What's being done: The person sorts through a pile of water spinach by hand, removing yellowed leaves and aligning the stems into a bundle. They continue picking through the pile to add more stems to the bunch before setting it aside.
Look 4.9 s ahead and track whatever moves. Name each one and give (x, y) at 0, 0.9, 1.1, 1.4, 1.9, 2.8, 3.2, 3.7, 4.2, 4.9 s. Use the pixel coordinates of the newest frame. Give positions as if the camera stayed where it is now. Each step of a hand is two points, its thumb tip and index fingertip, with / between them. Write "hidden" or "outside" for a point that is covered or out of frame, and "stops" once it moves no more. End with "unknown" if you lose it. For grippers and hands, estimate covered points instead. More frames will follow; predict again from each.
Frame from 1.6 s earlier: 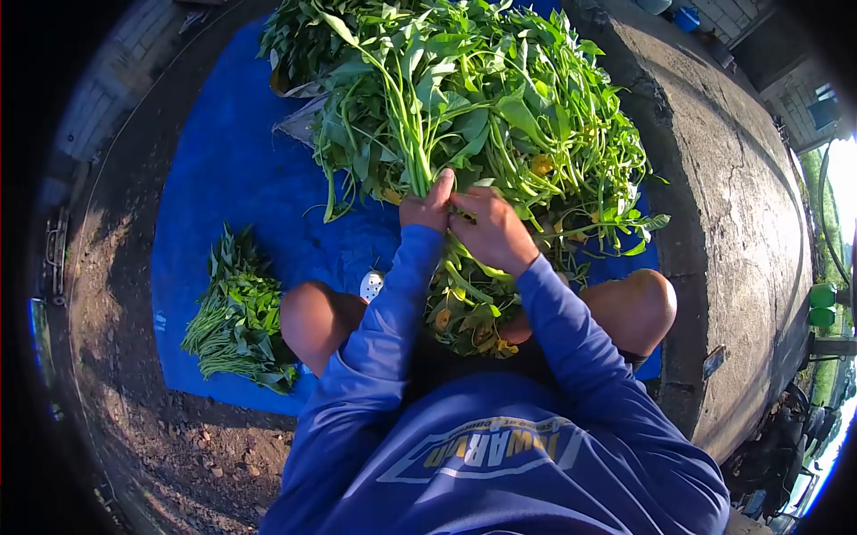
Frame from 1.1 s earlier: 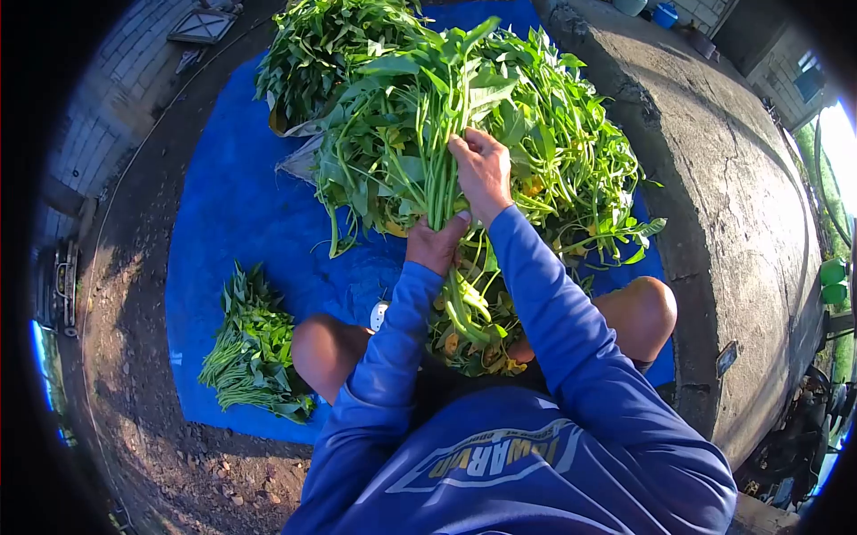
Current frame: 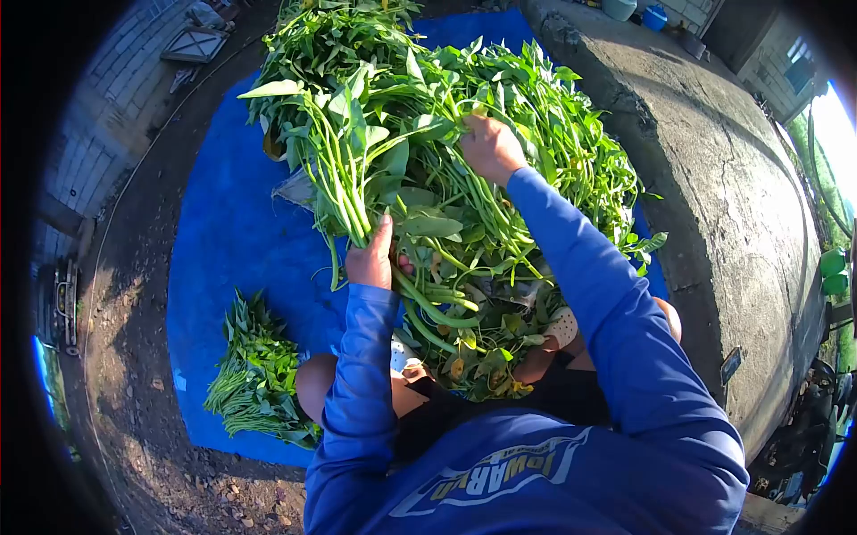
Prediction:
bunch of water spinach: (356, 201) (373, 202) (379, 204) (384, 201) (390, 205) (396, 220) (382, 218) (376, 216) (377, 212) (366, 210)
water spinach stem: (449, 107) (500, 87) (496, 90) (423, 171) (491, 126) hidden hidden hidden hidden hidden
left hand: (385, 216)/(390, 239) (410, 225)/(407, 234) (415, 225)/(412, 236) (425, 216)/(432, 218) (425, 218)/(423, 228) (422, 225)/(421, 232) (405, 215)/(409, 224) (404, 207)/(401, 218) (387, 207)/(401, 200) (384, 204)/(394, 208)
right hand: (465, 135)/(464, 126) (530, 142)/(532, 121) (531, 151)/(534, 135) (471, 257)/(468, 235) (530, 208)/(522, 174) (438, 264)/(436, 265) (451, 275)/(439, 251) (490, 299)/(483, 285) (487, 301)/(478, 286) (484, 317)/(496, 329)

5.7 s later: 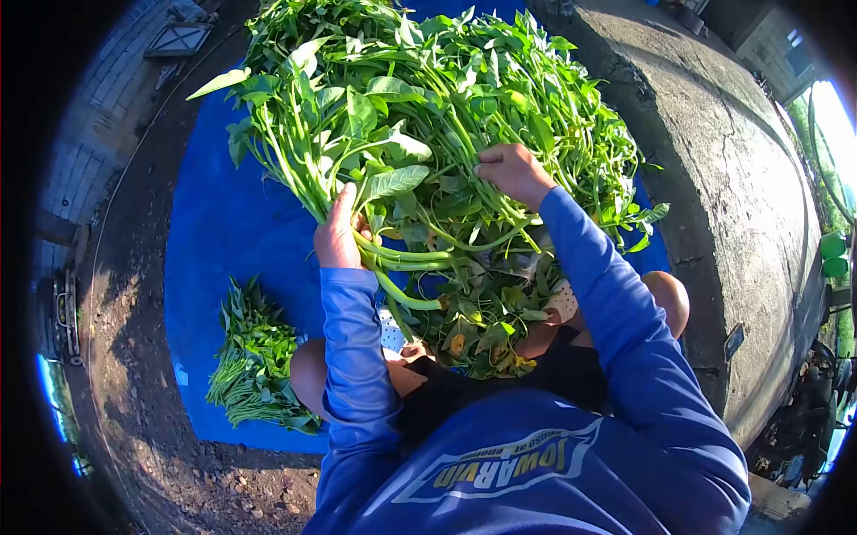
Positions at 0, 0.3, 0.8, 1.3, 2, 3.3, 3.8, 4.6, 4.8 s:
bunch of water spinach: (321, 181) (326, 179) (359, 170) (384, 184) (348, 186) (362, 176) (376, 184) (338, 185) (357, 182)
water spinach stem: (462, 134) (503, 68) (478, 46) hidden hidden hidden hidden hidden hidden
water spinach stem: hidden hidden hidden hidden (505, 141) (502, 76) hidden hidden hidden
left hand: (347, 184)/(351, 196) (353, 187)/(358, 200) (399, 177)/(395, 189) (403, 188)/(417, 202) (379, 189)/(377, 195) (398, 199)/(394, 203) (417, 196)/(405, 199) (369, 188)/(369, 205) (376, 184)/(375, 206)
right hand: (477, 170)/(482, 167) (523, 97)/(513, 98) (494, 107)/(503, 92) (422, 224)/(424, 221) (517, 180)/(519, 173) (522, 152)/(524, 120) (427, 250)/(424, 230) (515, 296)/(509, 280) (503, 273)/(493, 259)

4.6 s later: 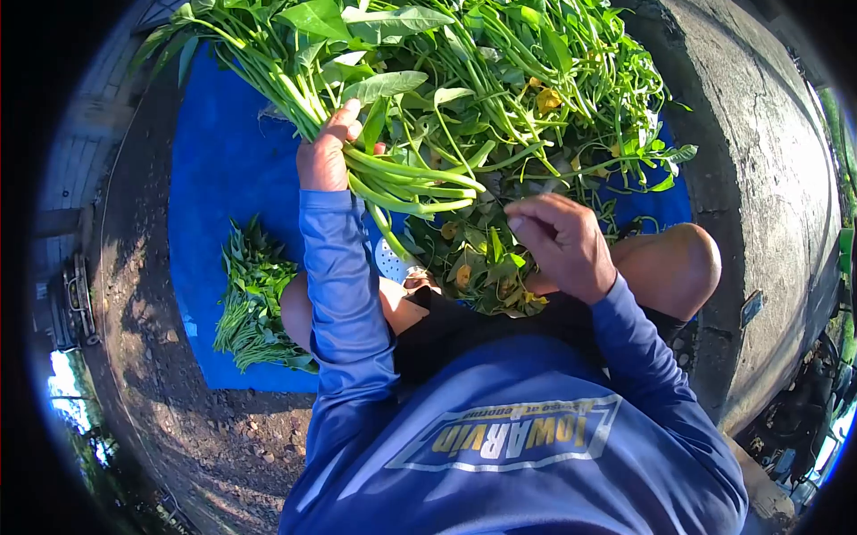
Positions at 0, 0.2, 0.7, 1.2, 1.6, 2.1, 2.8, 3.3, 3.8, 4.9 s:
bunch of water spinach: (315, 104) (329, 95) (327, 105) (358, 113) (342, 112) (367, 80) (293, 117) (307, 101) (320, 96) (352, 104)
water spinach stem: hidden hidden hidden hidden hidden hidden hidden (499, 15) outside hidden
left hand: (349, 103)/(351, 123) (357, 98)/(357, 123) (361, 107)/(370, 112) (397, 117)/(398, 98) (378, 115)/(378, 118) (393, 122)/(373, 118) (331, 124)/(337, 134) (344, 118)/(343, 119) (369, 113)/(358, 110) (395, 114)/(395, 116)
right hand: (520, 223)/(514, 203) (506, 195)/(494, 177) (507, 240)/(512, 223) (438, 187)/(423, 179) (477, 211)/(470, 209) (460, 96)/(505, 40) (509, 60)/(505, 54) (524, 44)/(527, 38) (526, 19)/(523, 18) (427, 160)/(429, 146)

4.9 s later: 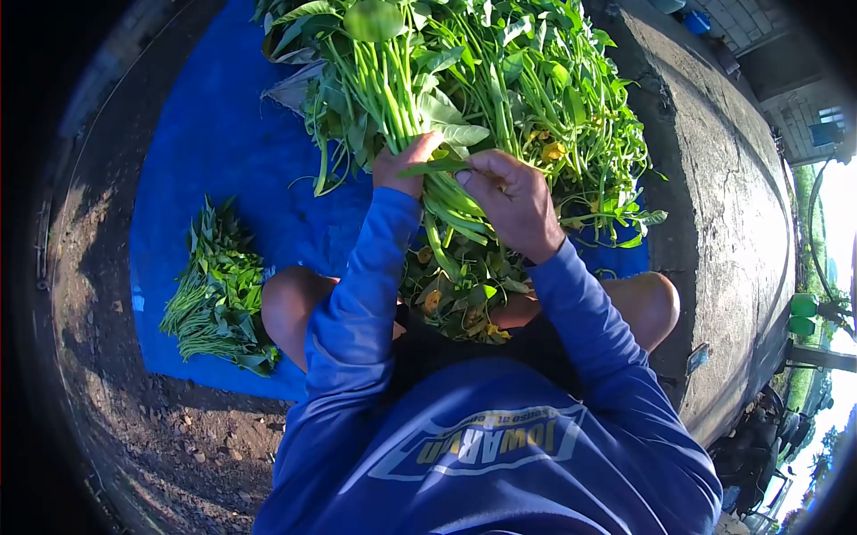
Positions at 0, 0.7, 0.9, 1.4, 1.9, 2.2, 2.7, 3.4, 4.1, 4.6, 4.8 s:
bunch of water spinach: (394, 110) (375, 96) (376, 91) (386, 92) (395, 115) (371, 114) (375, 97) (375, 89) (393, 112) (371, 105) (375, 101)
water spinach stem: hidden (512, 95) (560, 66) (569, 34) hidden hidden hidden hidden hidden hidden hidden
water spinach stem: hidden hidden hidden hidden hidden hidden (509, 88) (544, 18) hidden hidden hidden
left hand: (433, 131)/(428, 133) (415, 122)/(409, 122) (411, 126)/(413, 132) (436, 127)/(427, 127) (422, 129)/(426, 132) (409, 138)/(401, 132) (410, 139)/(398, 133) (412, 132)/(388, 127) (428, 126)/(424, 135) (411, 118)/(415, 123) (412, 118)/(412, 119)
right hand: (464, 182)/(465, 170) (521, 119)/(523, 112) (570, 96)/(563, 87) (581, 86)/(585, 67) (441, 156)/(448, 129) (516, 126)/(521, 116) (525, 113)/(518, 97) (548, 94)/(556, 73) (431, 165)/(433, 161) (436, 218)/(473, 153) (409, 255)/(447, 196)

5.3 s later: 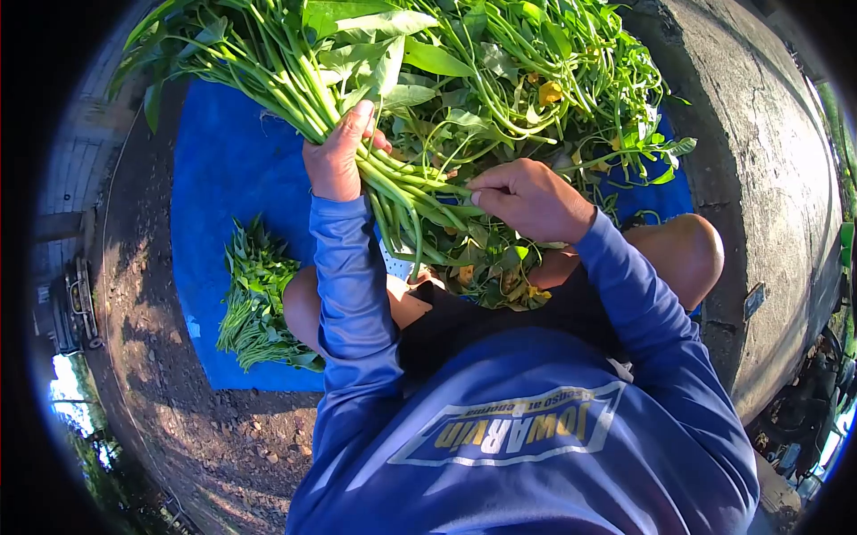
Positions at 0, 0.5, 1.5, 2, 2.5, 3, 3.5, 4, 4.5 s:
bunch of water spinach: (313, 104) (316, 93) (294, 107) (302, 99) (315, 104) (354, 94) (373, 105) (361, 104) (327, 98)
water spinach stem: hidden hidden hidden (470, 38) outside (379, 70) hidden hidden hidden
left hand: (363, 106)/(364, 106) (365, 94)/(367, 93) (325, 105)/(332, 106) (351, 116)/(357, 124) (363, 109)/(364, 120) (396, 102)/(409, 120) (410, 107)/(415, 122) (393, 110)/(398, 116) (365, 109)/(371, 115)
right hand: (482, 201)/(476, 190) (473, 312)/(471, 308) (524, 200)/(522, 190) (487, 66)/(494, 61) outside (420, 126)/(415, 98) (443, 118)/(434, 127) (534, 170)/(525, 165) (509, 70)/(522, 58)

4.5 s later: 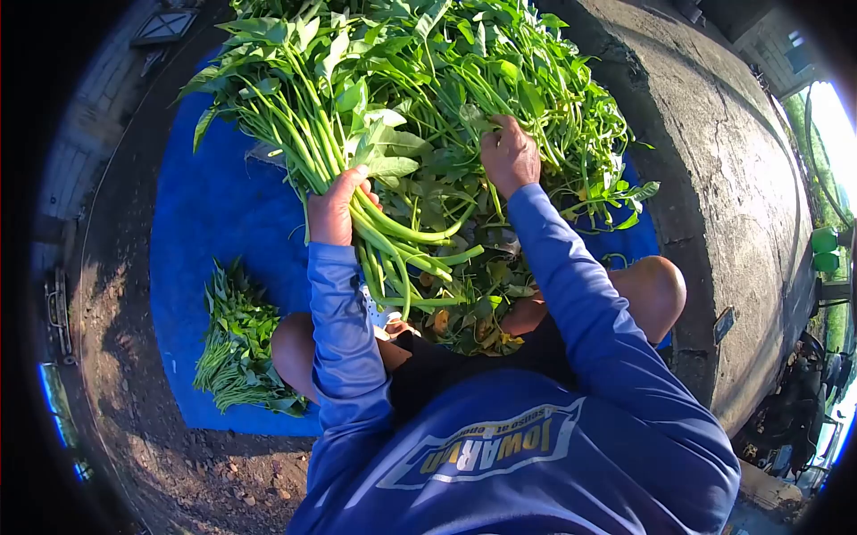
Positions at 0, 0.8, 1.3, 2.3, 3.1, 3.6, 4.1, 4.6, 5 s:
bunch of water spinach: (321, 154) (308, 154) (329, 157) (343, 157) (363, 150) (366, 151) (360, 162) (309, 163) (315, 167)
water spinach stem: hidden (444, 87) (495, 62) (500, 111) hidden hidden hidden hidden hidden
water spinach stem: hidden hidden hidden hidden (537, 122) (505, 51) (372, 127) hidden hidden
left hand: (357, 169)/(361, 174) (352, 173)/(357, 180) (367, 171)/(373, 183) (380, 182)/(384, 189) (396, 186)/(397, 182) (404, 185)/(403, 183) (390, 183)/(390, 178) (348, 189)/(340, 185) (348, 184)/(345, 185)
right hand: (486, 131)/(498, 119) (465, 115)/(466, 102) (505, 63)/(485, 57) (498, 161)/(509, 148) (546, 134)/(533, 137) (513, 99)/(521, 85) (387, 168)/(390, 155) (486, 139)/(483, 141) (490, 145)/(491, 134)

